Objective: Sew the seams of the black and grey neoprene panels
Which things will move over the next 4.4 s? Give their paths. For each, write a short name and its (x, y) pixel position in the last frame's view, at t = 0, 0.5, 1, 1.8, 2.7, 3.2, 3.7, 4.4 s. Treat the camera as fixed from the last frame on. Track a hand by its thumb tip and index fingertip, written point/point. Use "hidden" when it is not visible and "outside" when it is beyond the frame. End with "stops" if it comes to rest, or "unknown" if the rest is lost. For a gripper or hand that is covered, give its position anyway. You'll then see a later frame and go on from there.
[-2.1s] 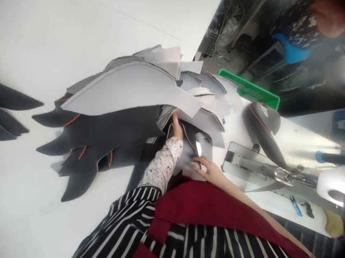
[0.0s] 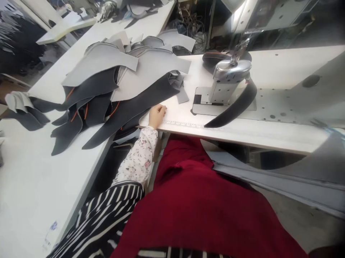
black and grey neoprene panel with orange piping: hidden (225, 133) (226, 162) (231, 190) (205, 169) (202, 165) (200, 163) (193, 151)

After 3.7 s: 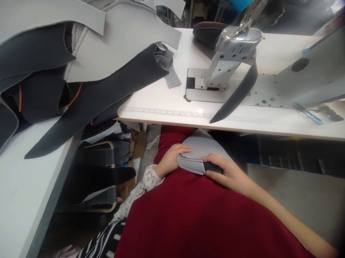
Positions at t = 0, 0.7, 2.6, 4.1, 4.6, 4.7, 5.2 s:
black and grey neoprene panel with orange piping: (199, 156) (195, 144) hidden (236, 70) (235, 73) (235, 73) (235, 77)
left hand: (188, 157)/(191, 151) (182, 146)/(188, 137) unknown
right hand: (206, 172)/(200, 164) (211, 145)/(205, 144) unknown

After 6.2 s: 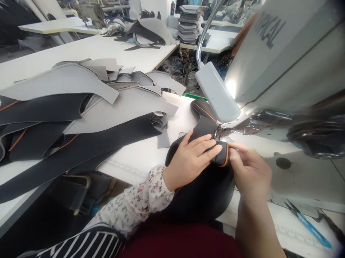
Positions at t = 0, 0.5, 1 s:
black and grey neoprene panel with orange piping: (205, 176) (205, 176) (195, 174)
left hand: (210, 157)/(220, 148) (210, 155)/(220, 147) (209, 135)/(208, 82)
right hand: (232, 151)/(229, 144) (231, 150)/(229, 143) (228, 155)/(237, 140)

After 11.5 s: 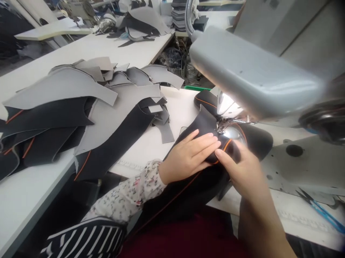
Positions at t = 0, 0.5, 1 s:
black and grey neoprene panel with orange piping: (194, 176) (201, 171) (201, 172)
left hand: (214, 164)/(220, 145) (216, 156)/(224, 142) (218, 153)/(225, 141)
right hand: (216, 148)/(218, 144) (232, 144)/(234, 136) (234, 140)/(233, 133)

